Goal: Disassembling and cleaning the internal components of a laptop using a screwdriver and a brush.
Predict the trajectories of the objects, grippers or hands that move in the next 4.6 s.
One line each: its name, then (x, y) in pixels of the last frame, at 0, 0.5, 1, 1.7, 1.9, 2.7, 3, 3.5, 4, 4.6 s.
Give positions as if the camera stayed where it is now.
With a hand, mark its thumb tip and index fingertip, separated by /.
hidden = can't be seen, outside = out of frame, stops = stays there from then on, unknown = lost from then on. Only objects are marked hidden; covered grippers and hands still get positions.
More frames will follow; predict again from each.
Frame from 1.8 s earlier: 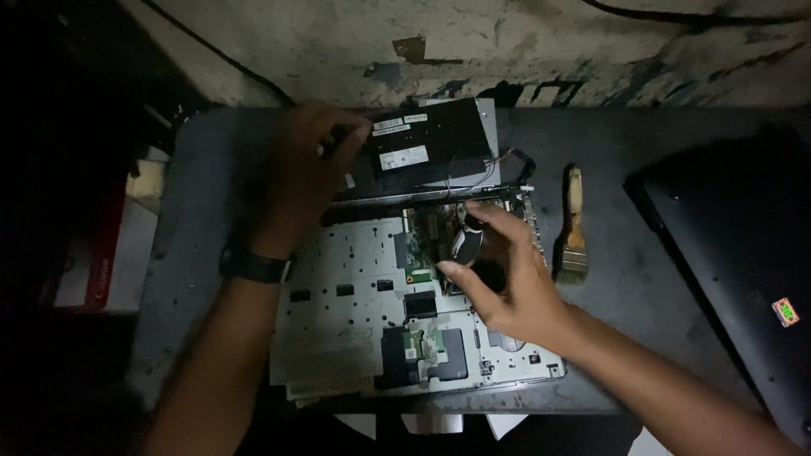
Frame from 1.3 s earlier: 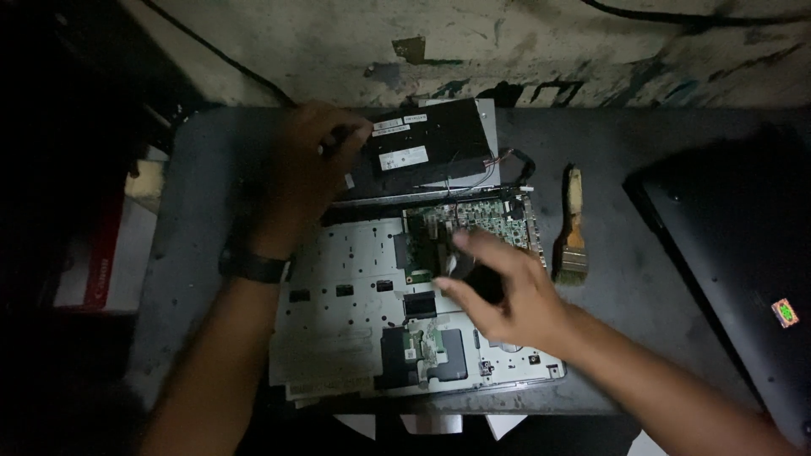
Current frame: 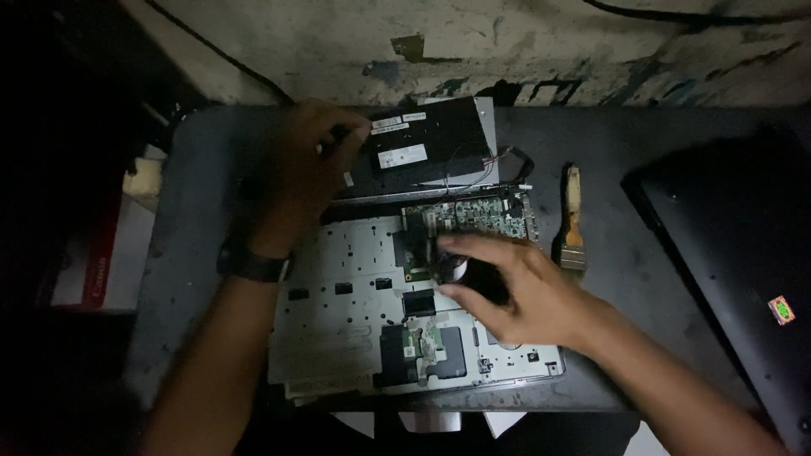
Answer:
black and white screwdriver: (451, 265) (449, 263) (452, 260) (451, 257) (453, 256) (525, 185) (523, 186) (517, 191) (508, 195) (521, 188)
left hand: (363, 125)/(368, 116) (358, 126)/(365, 123) (360, 123)/(365, 119) (362, 124)/(369, 122) (361, 124)/(366, 121) (429, 211)/(429, 190) (430, 207)/(429, 203) (383, 146)/(382, 149) (388, 153)/(390, 153) (379, 147)/(368, 171)
right hand: (450, 292)/(436, 251) (448, 292)/(443, 229) (450, 298)/(447, 229) (448, 292)/(448, 226) (446, 287)/(451, 224) (505, 199)/(561, 175) (502, 200)/(560, 172) (498, 206)/(553, 176) (491, 211)/(543, 178) (501, 202)/(559, 174)

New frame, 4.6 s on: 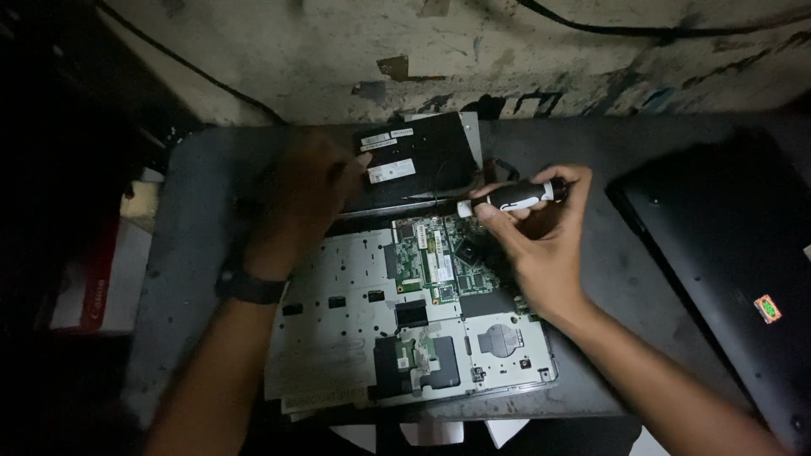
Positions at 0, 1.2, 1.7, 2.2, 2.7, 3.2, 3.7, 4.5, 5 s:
black and white screwdriver: (502, 199) (661, 199) (616, 254) (624, 155) (625, 151) (613, 150) (600, 138) (568, 123) (567, 122)
open laptop chassis: (402, 310) (402, 310) (402, 310) (402, 310) (402, 310) (401, 309) (397, 314) (392, 328) (389, 329)
left hand: (366, 163)/(356, 186) (349, 147)/(353, 158) (351, 149)/(349, 164) (349, 153)/(353, 152) (390, 225)/(390, 216) (423, 262)/(412, 212) (418, 265)/(411, 209) (422, 266)/(415, 223) (424, 236)/(415, 229)
right hand: (483, 213)/(537, 184) (637, 197)/(759, 150) (587, 271)/(687, 233) (604, 160)/(690, 122) (608, 151)/(667, 118) (588, 156)/(644, 114) (576, 147)/(627, 103) (549, 131)/(590, 87) (548, 132)/(591, 88)

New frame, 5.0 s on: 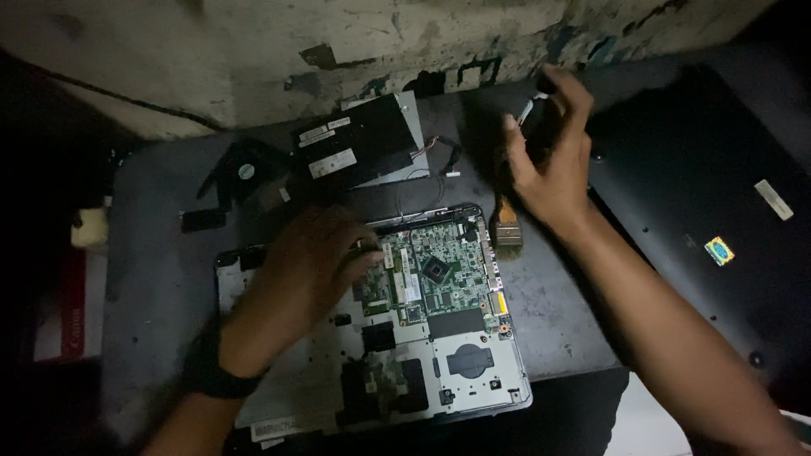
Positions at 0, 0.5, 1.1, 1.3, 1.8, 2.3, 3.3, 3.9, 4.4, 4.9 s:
black and white screwdriver: (526, 115) (525, 117) (529, 115) (528, 116) (529, 115) (536, 123) (566, 145) (565, 145) (569, 143) (563, 138)
laptop motherboard: (424, 271) (424, 271) (424, 271) (424, 271) (424, 271) (426, 281) (448, 282) (449, 256) stops
thin antenna wire: (397, 206) (353, 233) (273, 279) (277, 290) (293, 342) (313, 407) stops
left hand: (377, 259)/(370, 246) (342, 259)/(353, 239) (302, 366)/(319, 355) (296, 371)/(309, 367) (374, 333)/(381, 248) (371, 328)/(382, 262) (365, 315)/(381, 273) (359, 285)/(378, 251) (360, 271)/(381, 247) (370, 267)/(388, 243)
right hand: (506, 127)/(549, 74) (507, 124)/(544, 77) (507, 126)/(549, 74) (506, 124)/(549, 73) (509, 124)/(552, 74) (513, 129)/(555, 85) (541, 151)/(594, 103) (541, 151)/(596, 101) (543, 151)/(598, 100) (536, 146)/(590, 96)

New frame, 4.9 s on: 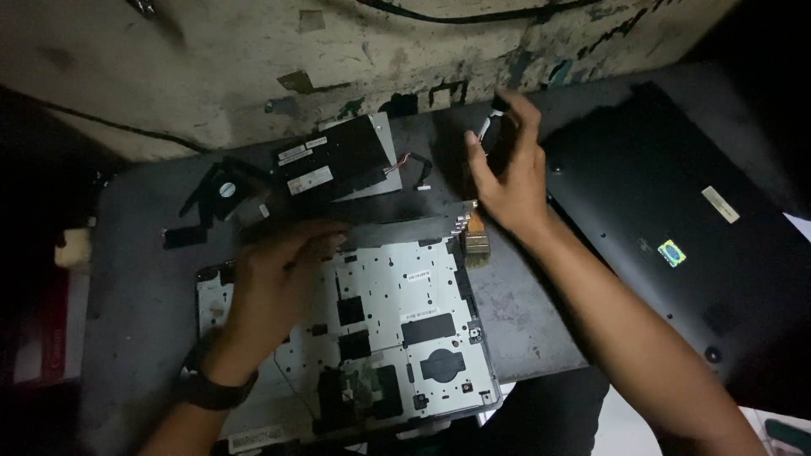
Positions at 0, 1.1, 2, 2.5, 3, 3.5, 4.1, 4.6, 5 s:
black and white screwdriver: (487, 130) (505, 119) (532, 110) (538, 112) (525, 114) (521, 118) (525, 119) (472, 156) (479, 174)
laptop motherboard: (399, 231) (405, 179) (420, 154) (424, 151) (428, 154) (430, 156) (429, 156) (407, 156) (407, 156)
left hand: (330, 240)/(346, 222) (351, 163)/(357, 155) (391, 107)/(394, 97) (405, 100)/(407, 90) (409, 105)/(413, 101) (408, 110)/(411, 105) (403, 113)/(405, 100) (251, 177)/(254, 162) (87, 181)/(87, 172)
right hand: (468, 140)/(500, 94) (494, 122)/(503, 80) (489, 128)/(500, 141) (487, 140)/(510, 115) (482, 146)/(505, 131) (480, 147)/(506, 134) (483, 146)/(507, 134) (454, 186)/(510, 108) (458, 191)/(499, 136)

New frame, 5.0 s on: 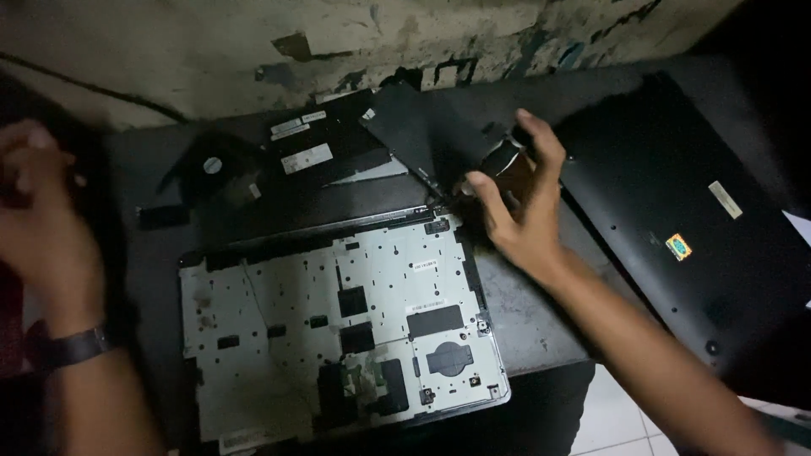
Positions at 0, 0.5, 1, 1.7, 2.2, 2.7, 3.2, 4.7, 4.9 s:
black and white screwdriver: (498, 161) (484, 165) (446, 192) (469, 185) stops
left hand: (48, 152)/(48, 142) (65, 154)/(62, 145) (66, 157)/(67, 151) (71, 159)/(80, 149) (77, 160)/(83, 150) (78, 160)/(84, 150) (80, 159)/(82, 149) (78, 161)/(82, 148) (73, 164)/(81, 152)
right hand: (474, 178)/(524, 120) (464, 181)/(498, 126) (438, 215)/(453, 175) (451, 217)/(482, 151) (452, 216)/(474, 154) (454, 215)/(484, 151) (460, 218)/(489, 140) (449, 224)/(478, 151) (454, 215)/(477, 153)

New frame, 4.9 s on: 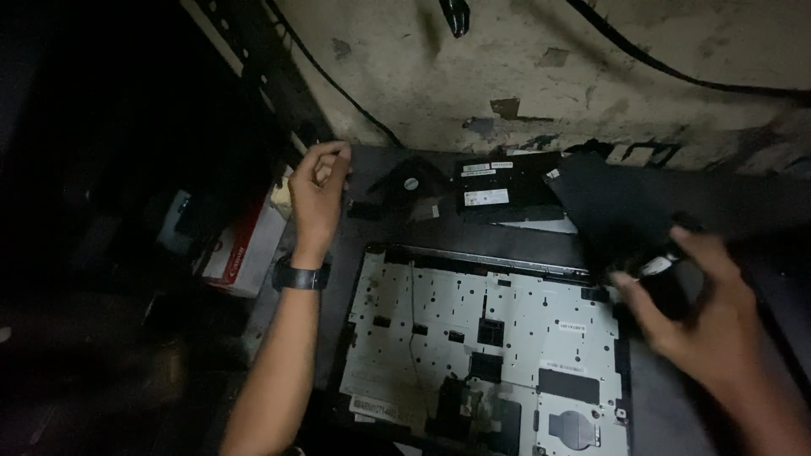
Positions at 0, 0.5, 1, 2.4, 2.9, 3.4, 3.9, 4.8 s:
black and white screwdriver: (653, 265) (654, 265) (653, 268) (692, 252) (606, 239) (577, 255) (590, 264) (641, 231)
left hand: (345, 157)/(351, 150) (349, 156)/(352, 150) (346, 156)/(350, 149) (359, 159)/(359, 151) (466, 240)/(472, 221) (499, 258)/(502, 253) (491, 238)/(497, 227) (553, 191)/(522, 200)
right hand: (625, 286)/(673, 233) (622, 289)/(678, 234) (615, 289)/(668, 234) (656, 270)/(745, 222) (580, 241)/(643, 216) (550, 264)/(615, 240) (551, 270)/(622, 252) (596, 233)/(679, 220)

